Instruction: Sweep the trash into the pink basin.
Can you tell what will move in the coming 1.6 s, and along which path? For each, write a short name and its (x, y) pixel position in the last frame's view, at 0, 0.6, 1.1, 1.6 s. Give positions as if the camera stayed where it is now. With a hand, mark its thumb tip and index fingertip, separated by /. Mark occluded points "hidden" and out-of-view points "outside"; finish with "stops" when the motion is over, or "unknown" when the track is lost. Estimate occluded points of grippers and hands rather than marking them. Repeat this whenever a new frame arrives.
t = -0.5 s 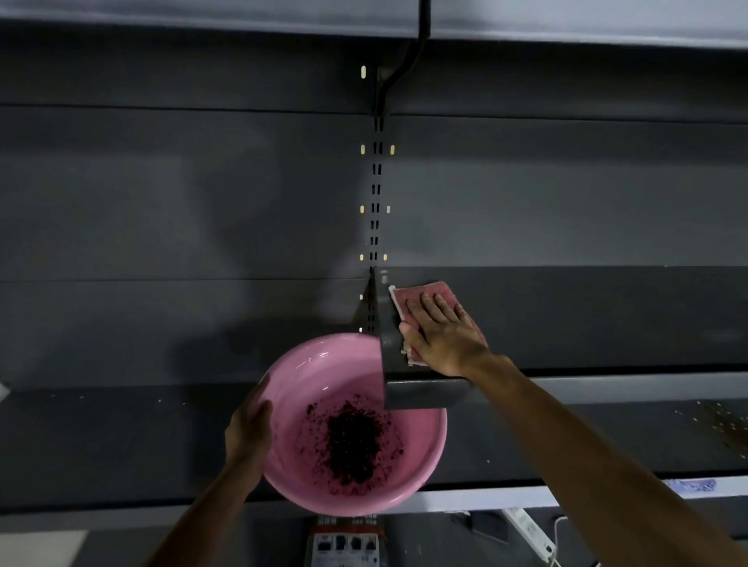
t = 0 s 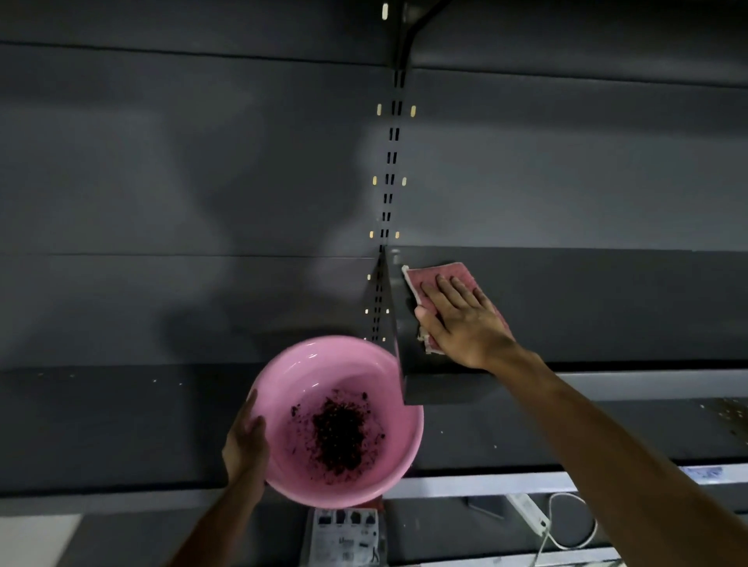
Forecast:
left hand: (259, 417)/(255, 392) (271, 417)/(264, 394) (291, 426)/(274, 389) (341, 356)/(324, 321)

